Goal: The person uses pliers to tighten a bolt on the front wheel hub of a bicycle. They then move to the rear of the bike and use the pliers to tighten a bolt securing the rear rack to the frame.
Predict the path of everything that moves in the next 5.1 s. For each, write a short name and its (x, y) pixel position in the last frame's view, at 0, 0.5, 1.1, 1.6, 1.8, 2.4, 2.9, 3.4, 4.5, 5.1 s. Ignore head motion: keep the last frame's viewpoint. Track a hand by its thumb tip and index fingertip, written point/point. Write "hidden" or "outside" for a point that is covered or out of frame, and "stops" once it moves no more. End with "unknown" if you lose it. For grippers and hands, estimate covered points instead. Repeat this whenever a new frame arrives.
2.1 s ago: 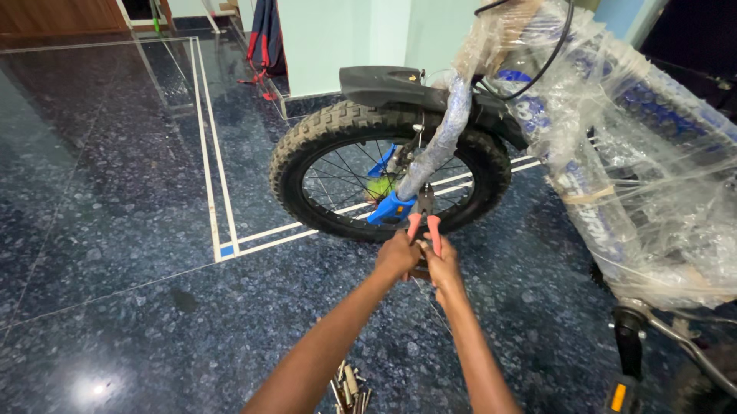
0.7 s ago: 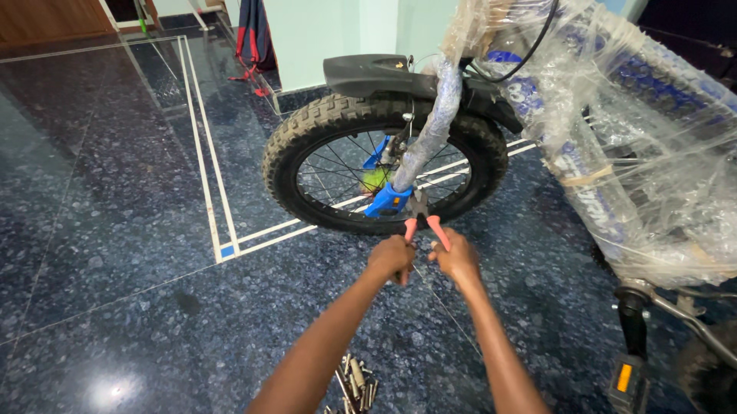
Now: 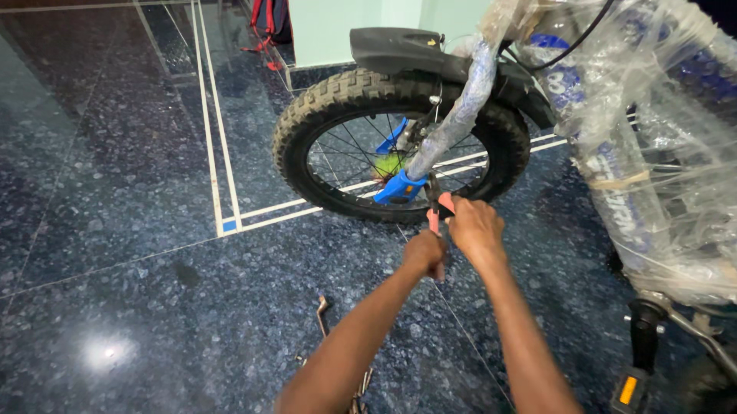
pink-handled pliers: (436, 208) (432, 206) (402, 241) (410, 276) (402, 286) (364, 287) (354, 287) stops
bicycle front wheel with fat knobby tire: (400, 149) (400, 149) (400, 149) (400, 149) (400, 149) (379, 138) (375, 138) (353, 133) (365, 138) (354, 133)
left hand: (443, 245)/(437, 250) (420, 197)/(409, 212) (406, 236)/(391, 241) (416, 265)/(405, 264) (408, 280)/(386, 275) (338, 121)/(338, 86) (316, 106)/(334, 54) (311, 96)/(304, 70) (370, 107)/(380, 108) (361, 109)/(372, 115)
right hand: (448, 219)/(452, 201) (449, 218)/(449, 207) (420, 258)/(415, 268) (392, 286)/(389, 286) (396, 292)/(397, 292) (357, 297)/(348, 289) (360, 258)/(363, 246) (345, 74)/(335, 56) (347, 80)/(337, 63) (347, 84)/(335, 65)

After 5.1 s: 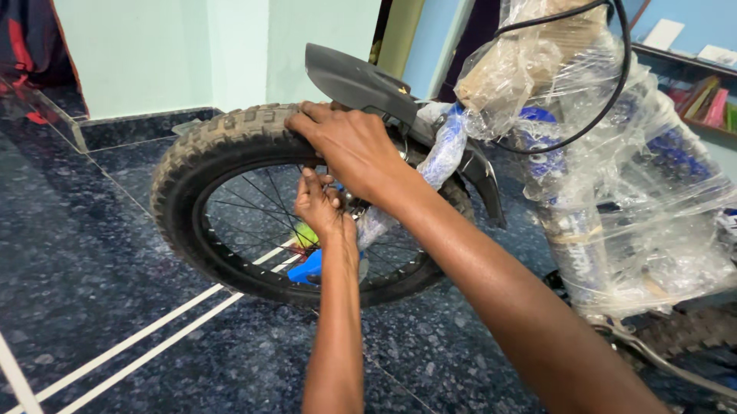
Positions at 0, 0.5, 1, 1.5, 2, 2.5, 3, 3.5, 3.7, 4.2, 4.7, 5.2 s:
left hand: (305, 171)/(319, 176) (312, 174)/(308, 170) (313, 170)/(309, 177) (313, 171)/(302, 168) (310, 175)/(300, 171) (314, 169)/(299, 171) (312, 174)/(298, 175) (315, 169)/(301, 171) (308, 165)/(298, 165) (307, 171)/(301, 171) (309, 165)/(303, 174) (306, 173)/(307, 166)
right hand: (321, 145)/(299, 120) (331, 140)/(300, 120) (336, 141)/(302, 118) (327, 140)/(301, 120) (327, 147)/(295, 122) (318, 158)/(296, 123) (313, 160)/(294, 123) stops

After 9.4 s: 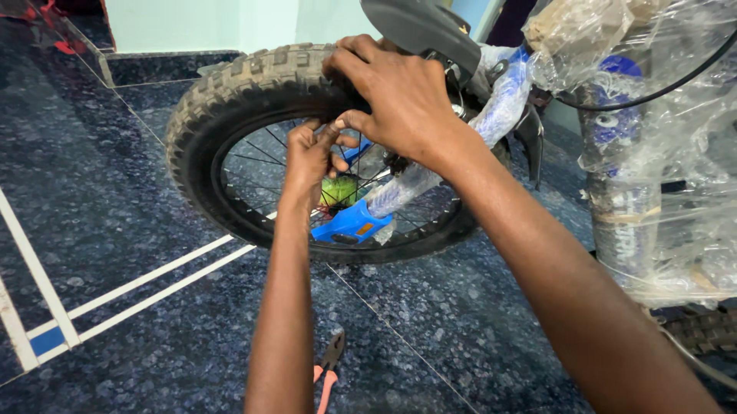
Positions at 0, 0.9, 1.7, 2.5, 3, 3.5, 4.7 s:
left hand: (339, 122)/(345, 127) (335, 125)/(347, 128) (336, 123)/(344, 133) (340, 130)/(324, 120) (337, 124)/(346, 126) stops
right hand: (348, 119)/(336, 65) (343, 127)/(336, 63) (338, 126)/(336, 65) (336, 128)/(339, 66) (337, 128)/(335, 68) (335, 133)/(336, 67) (332, 132)/(339, 68)

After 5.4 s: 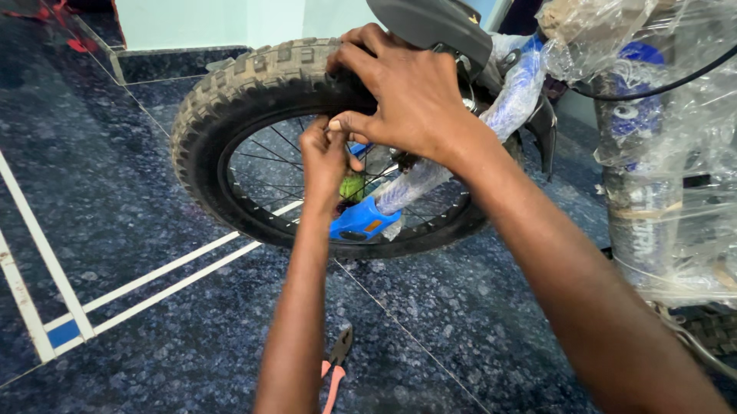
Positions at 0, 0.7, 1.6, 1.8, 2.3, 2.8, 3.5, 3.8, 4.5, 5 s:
bicycle front wheel with fat knobby tire: (346, 151) (347, 154) (353, 152) (354, 152) (357, 153) (365, 157) stops
left hand: (344, 118)/(354, 126) (341, 120)/(351, 130) (336, 125)/(348, 132) (335, 123)/(346, 132) (342, 120)/(350, 130) (342, 125)/(350, 134) (338, 109)/(336, 33) (339, 113)/(337, 40) stops
right hand: (339, 126)/(341, 65) (339, 132)/(339, 68) (335, 122)/(332, 67) (334, 120)/(332, 68) (333, 118)/(332, 71) (350, 184)/(350, 154) (346, 128)/(341, 114) (347, 129)/(344, 122) (350, 124)/(343, 124) (357, 121)/(343, 128)

